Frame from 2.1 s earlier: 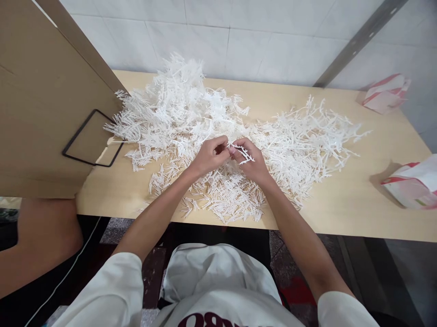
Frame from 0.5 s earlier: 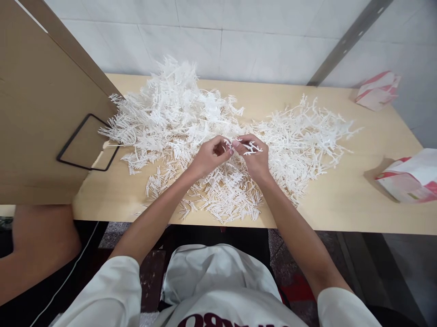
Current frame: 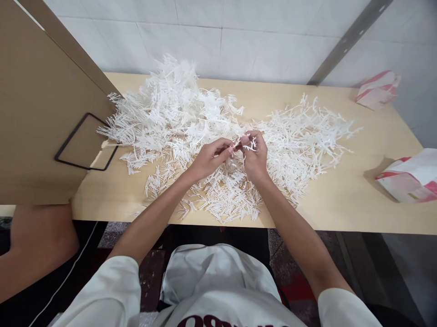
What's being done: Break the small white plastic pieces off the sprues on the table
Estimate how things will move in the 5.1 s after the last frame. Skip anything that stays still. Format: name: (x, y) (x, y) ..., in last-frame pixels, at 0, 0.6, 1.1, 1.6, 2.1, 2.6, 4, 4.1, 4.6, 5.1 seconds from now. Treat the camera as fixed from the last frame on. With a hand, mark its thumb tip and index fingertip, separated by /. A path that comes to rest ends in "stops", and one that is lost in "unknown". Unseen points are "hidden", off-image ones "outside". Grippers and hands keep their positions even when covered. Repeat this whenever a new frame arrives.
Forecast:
white plastic branched sprue: (247, 144) (260, 138) (255, 135) (262, 134) hidden hidden hidden hidden hidden hidden
white plastic sprue with leafy pieces: hidden hidden hidden (232, 154) (226, 137) (233, 137) (229, 152) stops
left hand: (234, 150)/(234, 150) (229, 144)/(228, 142) (232, 151)/(236, 143) (231, 148)/(228, 143) (221, 138)/(214, 120) (220, 137)/(222, 124) (232, 148)/(228, 152) (230, 149)/(226, 154) (227, 147)/(226, 151) (228, 149)/(228, 148)
right hand: (243, 136)/(244, 138) (248, 131)/(252, 125) (254, 131)/(248, 125) (250, 134)/(272, 111) (252, 137)/(245, 129) (246, 139)/(245, 131) (231, 146)/(229, 147) (231, 147)/(231, 151) (234, 145)/(230, 145) (232, 147)/(229, 146)

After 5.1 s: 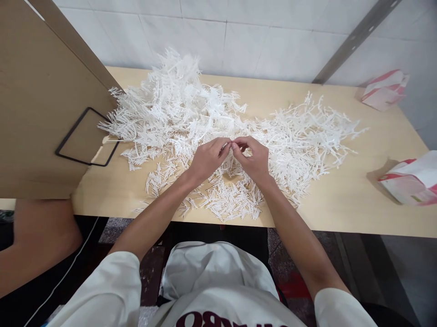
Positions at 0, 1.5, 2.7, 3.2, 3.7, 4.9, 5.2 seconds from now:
left hand: (231, 147)/(231, 146) (226, 145)/(225, 147) (234, 143)/(230, 146) (232, 145)/(227, 151) (230, 138)/(226, 144) (237, 147)/(227, 153) (235, 144)/(231, 149)
right hand: (235, 145)/(232, 144) (237, 151)/(241, 157) (232, 148)/(229, 140) (233, 147)/(232, 147) (237, 143)/(231, 138) (233, 150)/(232, 152) (236, 145)/(234, 143)

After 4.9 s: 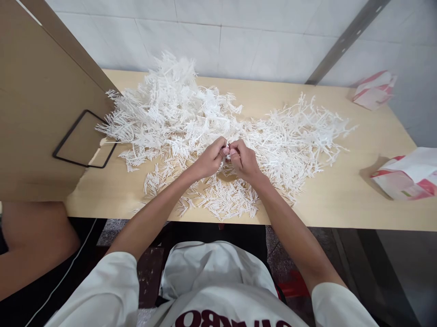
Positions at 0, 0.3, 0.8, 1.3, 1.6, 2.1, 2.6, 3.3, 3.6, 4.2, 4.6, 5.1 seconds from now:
left hand: (233, 146)/(224, 153) (231, 143)/(227, 149) (229, 147)/(227, 148) (230, 149)/(223, 153) (230, 150)/(223, 153) (233, 146)/(226, 143) (231, 144)/(226, 148) (225, 148)/(224, 150) (229, 150)/(228, 151) (227, 156)/(227, 155) (222, 150)/(227, 151) (226, 144)/(225, 144)
right hand: (229, 150)/(229, 152) (232, 145)/(230, 143) (233, 145)/(230, 144) (231, 149)/(230, 148) (231, 148)/(231, 150) (234, 140)/(231, 142) (233, 140)/(229, 139) (228, 146)/(227, 148) (229, 145)/(234, 150) (227, 148)/(234, 156) (225, 149)/(233, 155) (233, 142)/(232, 148)

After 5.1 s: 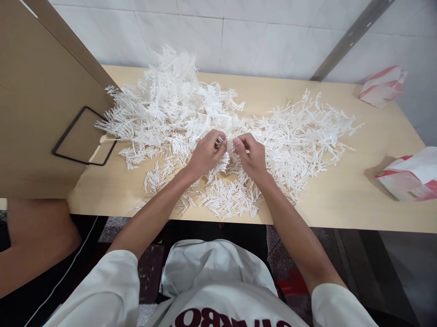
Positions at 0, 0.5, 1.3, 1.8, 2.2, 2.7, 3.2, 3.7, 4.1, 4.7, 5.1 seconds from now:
white plastic sprue with leafy pieces: (222, 155) (223, 153) (233, 156) (229, 155) (228, 159) (229, 161) (229, 162) (229, 161) (223, 156) (225, 154) (227, 158)
left hand: (228, 142)/(226, 142) (231, 143)/(224, 130) (237, 146)/(234, 142) (230, 142)/(231, 141) (227, 145)/(228, 146) (227, 150)/(228, 151) (228, 149)/(227, 151) (227, 151)/(229, 153) (226, 144)/(227, 147) (230, 140)/(229, 141) (222, 147)/(226, 151)
right hand: (235, 140)/(233, 146) (230, 144)/(228, 141) (236, 139)/(236, 142) (229, 143)/(227, 138) (231, 144)/(230, 145) (229, 146)/(231, 151) (230, 147)/(234, 155) (231, 147)/(235, 156) (233, 146)/(236, 156) (230, 143)/(227, 134) (231, 146)/(230, 150)

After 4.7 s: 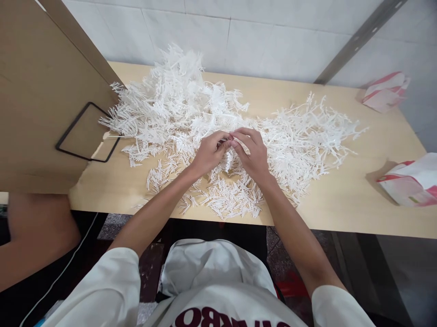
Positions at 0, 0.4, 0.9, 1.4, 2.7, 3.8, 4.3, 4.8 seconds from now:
white plastic sprue with leafy pieces: (229, 154) (230, 158) (228, 149) (223, 148) (234, 139) (229, 141) (229, 141) (229, 138)
left hand: (234, 140)/(232, 142) (226, 147)/(229, 151) (229, 135)/(229, 133) (227, 128)/(225, 123) (238, 139)/(231, 137) (236, 145)/(228, 148) (232, 144)/(227, 145) (237, 142)/(229, 144)
right hand: (234, 143)/(231, 134) (234, 146)/(233, 150) (238, 141)/(234, 141) (230, 146)/(232, 147) (240, 143)/(244, 139) (238, 145)/(235, 137) stops

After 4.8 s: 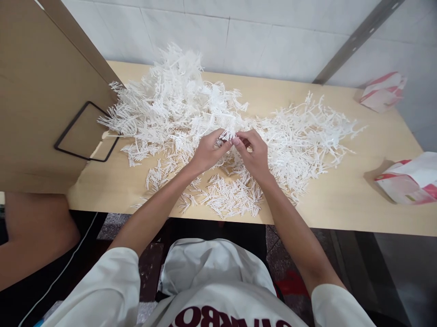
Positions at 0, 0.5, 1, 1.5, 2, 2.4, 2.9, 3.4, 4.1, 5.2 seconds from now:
white plastic sprue with leafy pieces: (228, 137) (222, 138) (227, 141) (228, 141) (231, 144) (236, 150) (235, 150) (237, 156) (234, 144) (230, 143)
left hand: (237, 141)/(229, 144) (227, 141)/(222, 143) (232, 143)/(222, 150) (236, 142)/(225, 148) (235, 145)/(225, 151) (240, 155)/(232, 155) (232, 152)/(230, 153) (228, 153)/(232, 157) (230, 147)/(233, 146) (230, 144)/(225, 147)
right hand: (236, 140)/(234, 137) (240, 141)/(239, 142) (233, 142)/(231, 141) (236, 140)/(236, 141) (238, 147)/(240, 148) (239, 156)/(244, 154) (237, 155)/(239, 152) (235, 158)/(241, 156) (233, 148)/(236, 148) (234, 145)/(235, 145)

